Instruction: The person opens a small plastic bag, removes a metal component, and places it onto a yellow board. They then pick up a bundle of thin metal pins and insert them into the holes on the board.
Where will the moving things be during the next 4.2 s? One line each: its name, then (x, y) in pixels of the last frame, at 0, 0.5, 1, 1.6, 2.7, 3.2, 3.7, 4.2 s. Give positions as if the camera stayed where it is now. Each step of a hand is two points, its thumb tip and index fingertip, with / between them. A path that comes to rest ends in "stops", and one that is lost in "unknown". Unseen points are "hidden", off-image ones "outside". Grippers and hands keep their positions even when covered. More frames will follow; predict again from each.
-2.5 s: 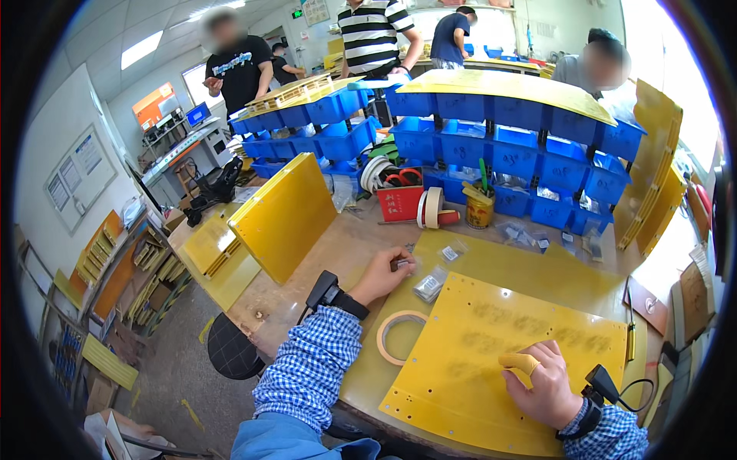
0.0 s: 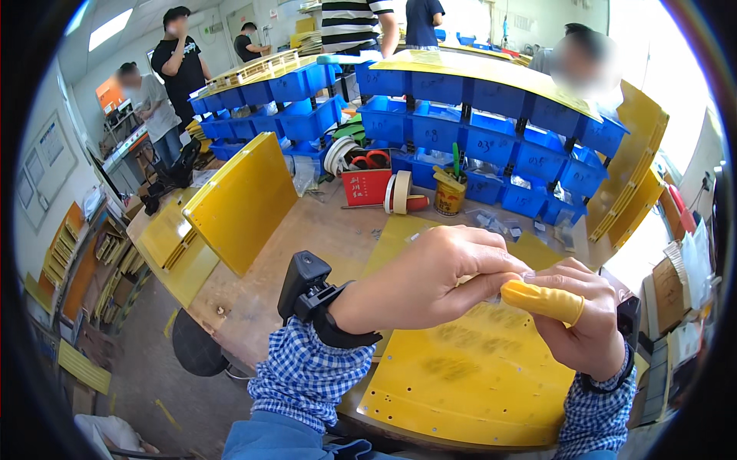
small clear plastic bag with white label: (514, 283) (524, 260) (526, 251) (524, 246) (529, 267) (517, 277) (509, 284) (511, 280)
left hand: (499, 286)/(526, 274) (507, 264)/(518, 248) (503, 258)/(511, 250) (498, 248)/(499, 239) (504, 282)/(516, 259) (521, 296)/(528, 278) (524, 268)/(520, 274) (518, 268)/(516, 263)
right hand: (536, 304)/(522, 293) (550, 274)/(555, 259) (549, 266)/(554, 248) (544, 264)/(550, 239) (551, 263)/(552, 246) (552, 270)/(554, 258) (558, 260)/(558, 247) (546, 258)/(536, 240)

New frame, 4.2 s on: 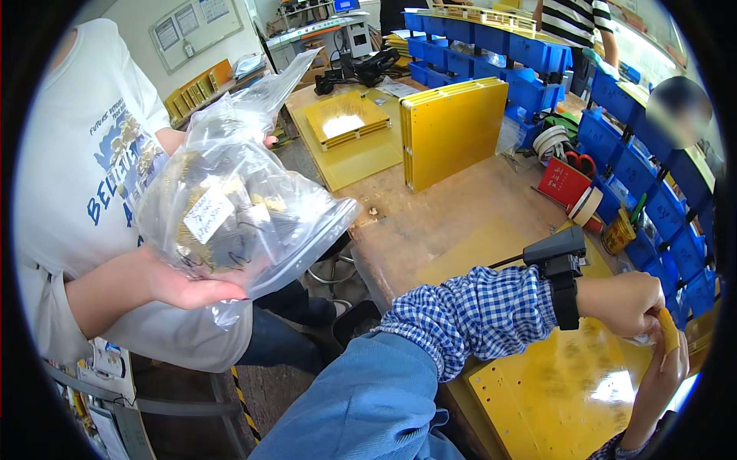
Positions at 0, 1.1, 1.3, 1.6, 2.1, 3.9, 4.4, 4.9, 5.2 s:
small clear plastic bag with white label: (645, 336) (538, 267) (540, 270) (538, 272) (533, 276) stops
thick bundle of thin metal pins: hidden hidden hidden hidden hidden (528, 263) (511, 261) (519, 257) (512, 261)
left hand: (650, 330)/(648, 327) (530, 275)/(532, 273) (532, 280)/(537, 272) (556, 276)/(558, 260) (592, 365)/(608, 354) (528, 272)/(534, 267) (521, 270)/(522, 266) (525, 266)/(526, 267) (511, 262)/(512, 268)
right hand: (664, 337)/(667, 318) (666, 349)/(670, 335) (664, 352)/(668, 338) (648, 363)/(655, 345) (605, 377)/(621, 341) unknown

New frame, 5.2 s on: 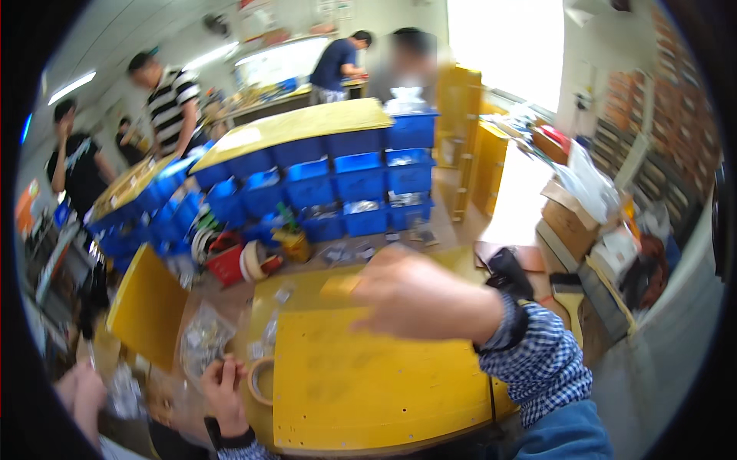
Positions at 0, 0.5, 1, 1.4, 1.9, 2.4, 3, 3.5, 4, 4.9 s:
thick bundle of thin metal pins: (228, 359) (248, 361) (275, 362) (306, 362) (270, 327) (278, 333) (281, 335) (286, 336) (308, 329) (309, 330)
thin flat bunch of metal pins: hidden hidden hidden hidden (365, 398) (359, 394) (362, 392) (362, 399) (361, 383) (360, 382)
left hand: (228, 360)/(233, 362) (298, 363)/(296, 355) (313, 385)/(316, 377) (312, 374)/(314, 364) (274, 333)/(282, 329) (286, 340)/(290, 338) (290, 345)/(294, 342) (290, 344)/(294, 341) (308, 340)/(311, 335) (311, 343)/(313, 338)
right hand: (365, 325)/(359, 298) (321, 373)/(304, 353) (331, 383)/(313, 366) (325, 370)/(316, 347) (375, 415)/(371, 414) (371, 402)/(366, 408) (373, 402)/(367, 409) (376, 409)/(368, 413) (383, 396)/(367, 395) (383, 392)/(368, 391)

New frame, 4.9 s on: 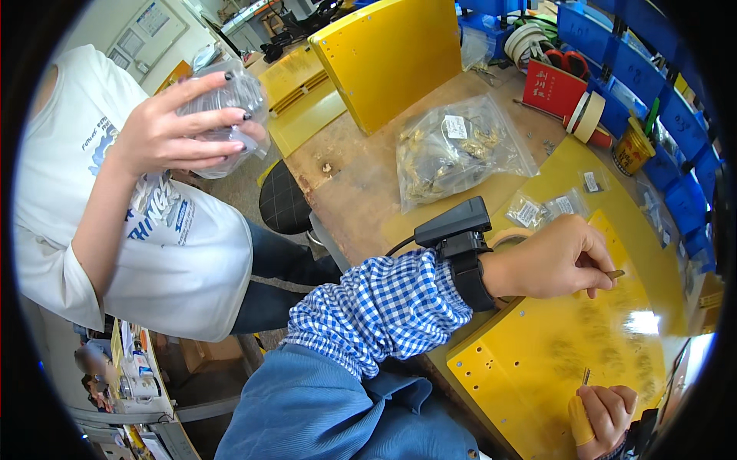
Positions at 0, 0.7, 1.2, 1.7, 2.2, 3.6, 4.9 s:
thick bundle of thin metal pins: (615, 275) (614, 273) (608, 316) (546, 419) (569, 414) (570, 421) (572, 423)
thin flat bunch of metal pins: (585, 377) (583, 397) hidden hidden hidden hidden hidden
left hand: (603, 290)/(607, 284) (601, 280)/(609, 280) (589, 334)/(599, 331) (535, 422)/(554, 422) (558, 407)/(568, 401) (563, 420)/(570, 416) (564, 421)/(569, 415)
right hand: (583, 410)/(581, 397) (593, 411)/(592, 411) (588, 419)/(587, 423) (576, 414)/(580, 417) (578, 426)/(586, 428) (579, 426)/(587, 429) (577, 432)/(592, 434)

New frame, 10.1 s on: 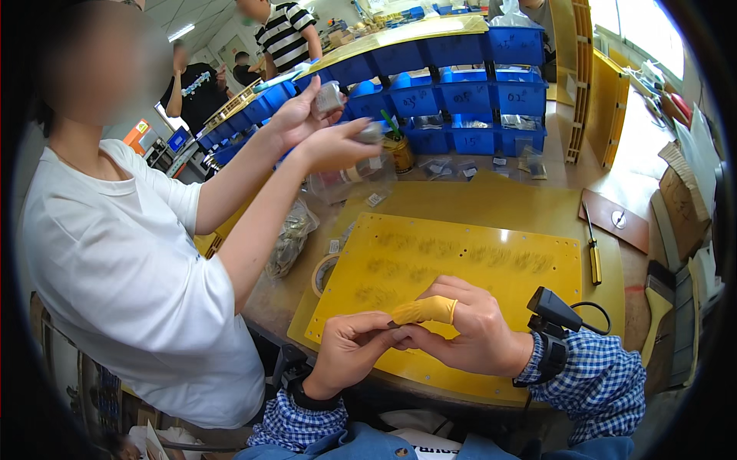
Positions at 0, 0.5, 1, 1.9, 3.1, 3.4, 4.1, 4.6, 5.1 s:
thick bundle of thin metal pins: (391, 324) (390, 324) (387, 324) (389, 325) (398, 331) (388, 341) (278, 252) (352, 222) (344, 230)
thin flat bunch of metal pins: hidden hidden hidden hidden hidden hidden (436, 308) (422, 301) (430, 286)
left hand: (400, 333)/(409, 325) (398, 330)/(406, 323) (397, 332)/(407, 322) (397, 332)/(407, 325) (400, 337)/(412, 325) (393, 347)/(405, 339) (287, 253)/(288, 247) (347, 229)/(355, 222) (347, 234)/(356, 231)
right hand: (408, 334)/(405, 318) (404, 334)/(405, 315) (403, 336)/(403, 315) (402, 334)/(403, 316) (411, 331)/(408, 315) (408, 345)/(403, 327) (455, 320)/(451, 309) (427, 312)/(420, 312) (433, 297)/(425, 295)

